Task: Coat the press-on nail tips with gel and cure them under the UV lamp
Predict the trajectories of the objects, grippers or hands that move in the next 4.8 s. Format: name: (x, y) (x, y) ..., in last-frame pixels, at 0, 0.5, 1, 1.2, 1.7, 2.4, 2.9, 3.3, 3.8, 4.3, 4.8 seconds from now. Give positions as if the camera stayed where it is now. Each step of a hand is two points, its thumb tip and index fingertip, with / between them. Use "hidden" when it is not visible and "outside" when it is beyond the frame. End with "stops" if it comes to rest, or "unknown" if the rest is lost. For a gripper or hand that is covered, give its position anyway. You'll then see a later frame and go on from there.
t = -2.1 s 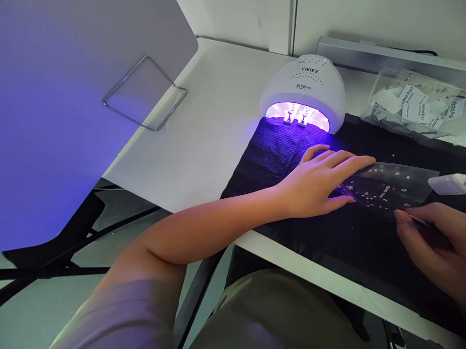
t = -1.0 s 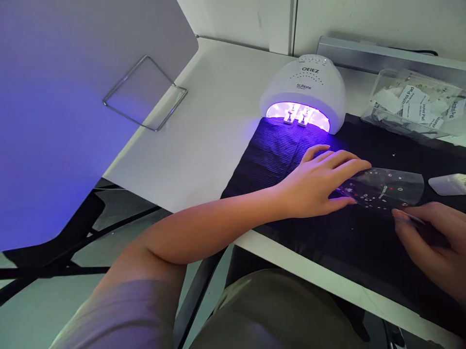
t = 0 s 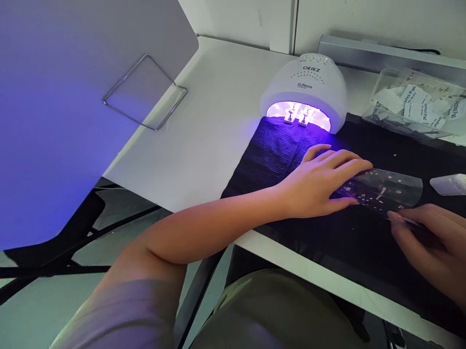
clear nail sticker sheet: (380, 190) (379, 192) (381, 191) (381, 190) (383, 189) (384, 187) (382, 189) (382, 188) (379, 179) stops
purple tweezers: (417, 228) (418, 226) (421, 223) (421, 224) (423, 224) (422, 224) (422, 223) (422, 224) (430, 209) (427, 197) (404, 213)
left hand: (349, 191)/(368, 167) (351, 192)/(365, 173) (351, 192)/(365, 171) (351, 193)/(365, 171) (352, 192)/(368, 168) (348, 192)/(369, 163) (346, 191)/(370, 166) (346, 191)/(369, 167) (352, 187)/(367, 159) (344, 188)/(346, 162) (313, 182)/(308, 146)
right hand: (391, 223)/(394, 219) (391, 221)/(394, 215) (396, 218)/(393, 204) (398, 219)/(395, 208) (397, 219)/(398, 212) (397, 219)/(398, 213) (396, 219)/(398, 213) (399, 218)/(398, 213) (406, 206)/(406, 206) (409, 201)/(415, 209) (391, 214)/(410, 232)

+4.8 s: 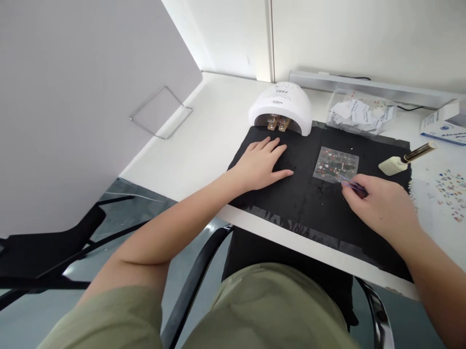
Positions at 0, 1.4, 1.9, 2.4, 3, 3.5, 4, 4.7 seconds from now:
purple tweezers: (353, 185) (349, 188) (349, 188) (348, 188) (346, 188) stops
gold nail tip stand: (273, 123) (273, 122) (270, 125) (267, 127) (261, 140) (253, 148) (254, 146) (234, 145)
left hand: (289, 171)/(284, 146) (286, 149)/(277, 126) (280, 153)/(273, 133) (273, 161)/(268, 140) (262, 179)/(260, 155) (246, 180)/(244, 169) (249, 160)/(234, 128) (225, 158)/(210, 133)
right hand: (345, 187)/(359, 199) (343, 193)/(358, 200) (343, 193)/(356, 200) (342, 192)/(356, 200) (340, 193)/(352, 200) (338, 194)/(351, 201) (339, 194)/(352, 202) (337, 194)/(348, 200)

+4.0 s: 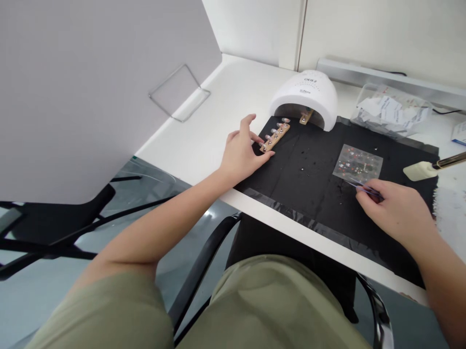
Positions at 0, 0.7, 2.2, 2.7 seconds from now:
gold nail tip stand: (275, 137) (253, 134) (242, 121) (242, 121)
left hand: (269, 150)/(257, 115) (243, 147)/(231, 119) (316, 145)/(309, 123) (319, 143)/(309, 129)

